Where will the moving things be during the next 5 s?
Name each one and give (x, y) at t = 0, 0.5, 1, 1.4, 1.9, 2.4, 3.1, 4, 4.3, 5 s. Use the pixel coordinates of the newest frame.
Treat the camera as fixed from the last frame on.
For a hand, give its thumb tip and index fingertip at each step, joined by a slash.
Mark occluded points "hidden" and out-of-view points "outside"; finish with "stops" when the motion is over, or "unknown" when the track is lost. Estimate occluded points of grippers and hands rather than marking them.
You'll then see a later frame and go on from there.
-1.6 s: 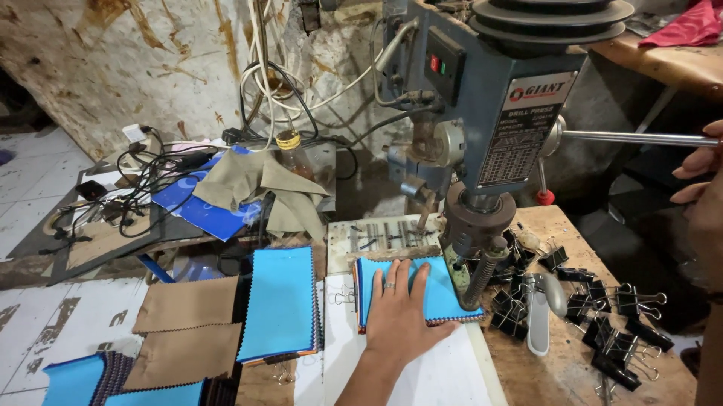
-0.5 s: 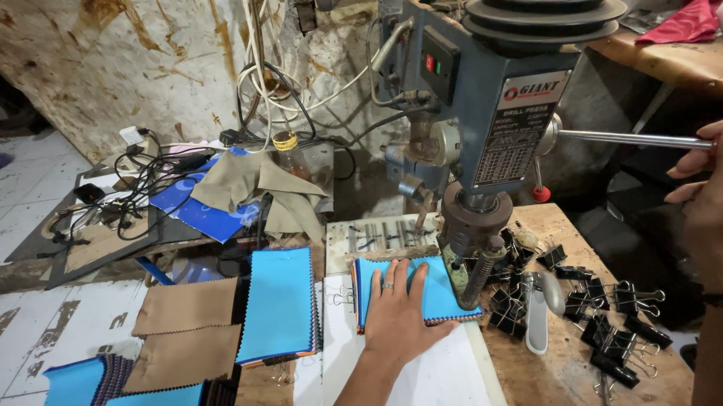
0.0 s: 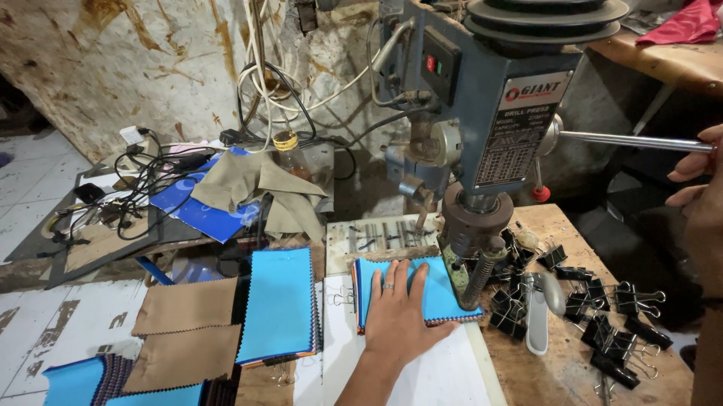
right hand: outside/(700, 140) outside/(700, 141) outside/(699, 140) outside/(699, 143) outside/(699, 143) outside/(698, 144) outside/(699, 145) outside/(702, 143) (722, 170)/(702, 147) (722, 164)/(700, 147)

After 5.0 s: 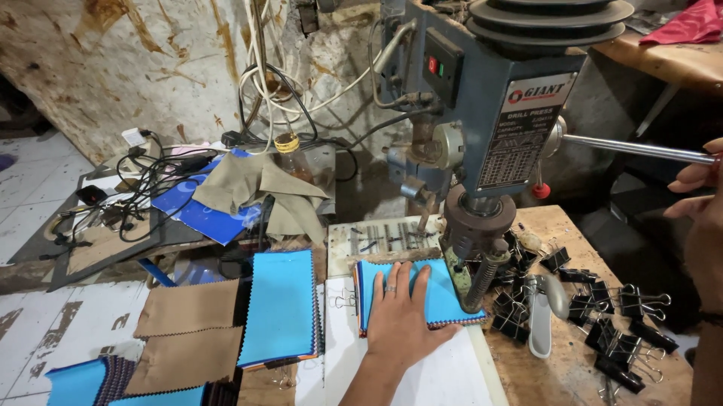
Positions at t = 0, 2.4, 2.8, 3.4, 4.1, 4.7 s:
chrome drill press feed handle with red knobs: (638, 147) hidden (643, 132) (634, 144) (631, 147) (634, 151)

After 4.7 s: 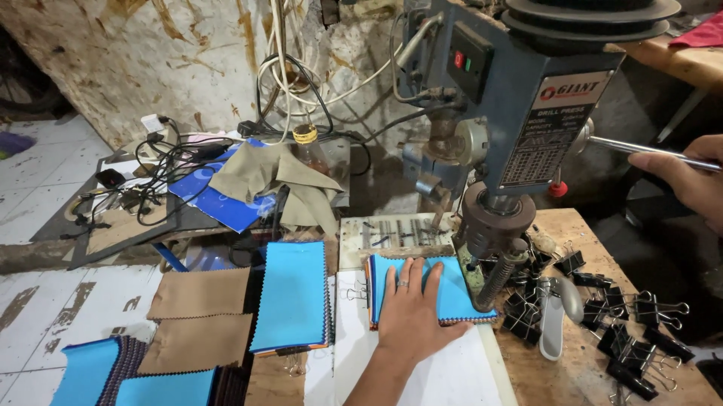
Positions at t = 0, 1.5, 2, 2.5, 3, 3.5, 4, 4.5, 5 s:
right hand: (632, 155)/(683, 189) (632, 156)/(685, 196) (631, 157)/(682, 197) (633, 156)/(684, 197) (633, 157)/(677, 202) (630, 158)/(672, 192) (631, 157)/(672, 195) (631, 158)/(673, 200) (633, 156)/(682, 204)

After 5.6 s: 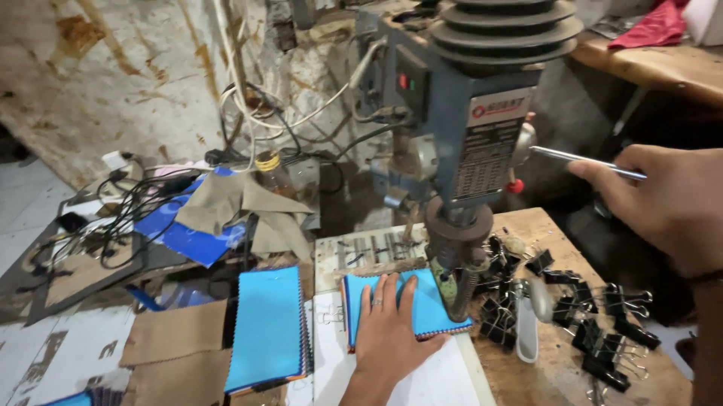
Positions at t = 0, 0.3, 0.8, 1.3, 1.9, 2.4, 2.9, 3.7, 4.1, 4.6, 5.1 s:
right hand: (576, 160)/(617, 190) (576, 169)/(617, 174) (573, 160)/(619, 192) (572, 164)/(619, 188) (574, 164)/(617, 185) (575, 161)/(626, 201) (576, 164)/(623, 205) (576, 164)/(640, 204) (575, 167)/(621, 205) (576, 167)/(619, 201) (576, 170)/(616, 200)

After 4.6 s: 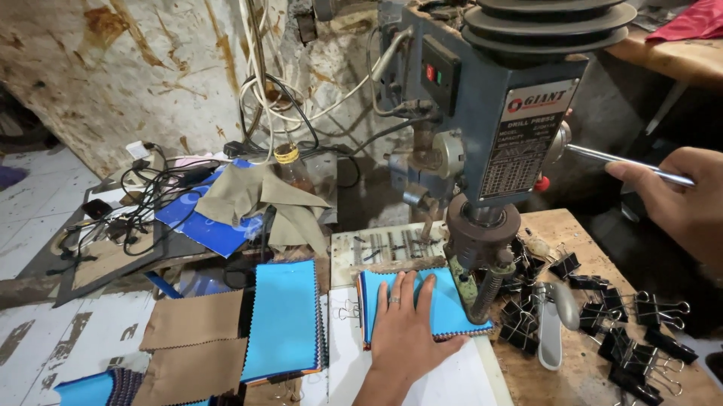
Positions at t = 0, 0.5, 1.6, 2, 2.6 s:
right hand: (611, 165)/(658, 202) (610, 168)/(654, 202) (613, 171)/(657, 202) (612, 170)/(652, 208) (610, 172)/(648, 213)

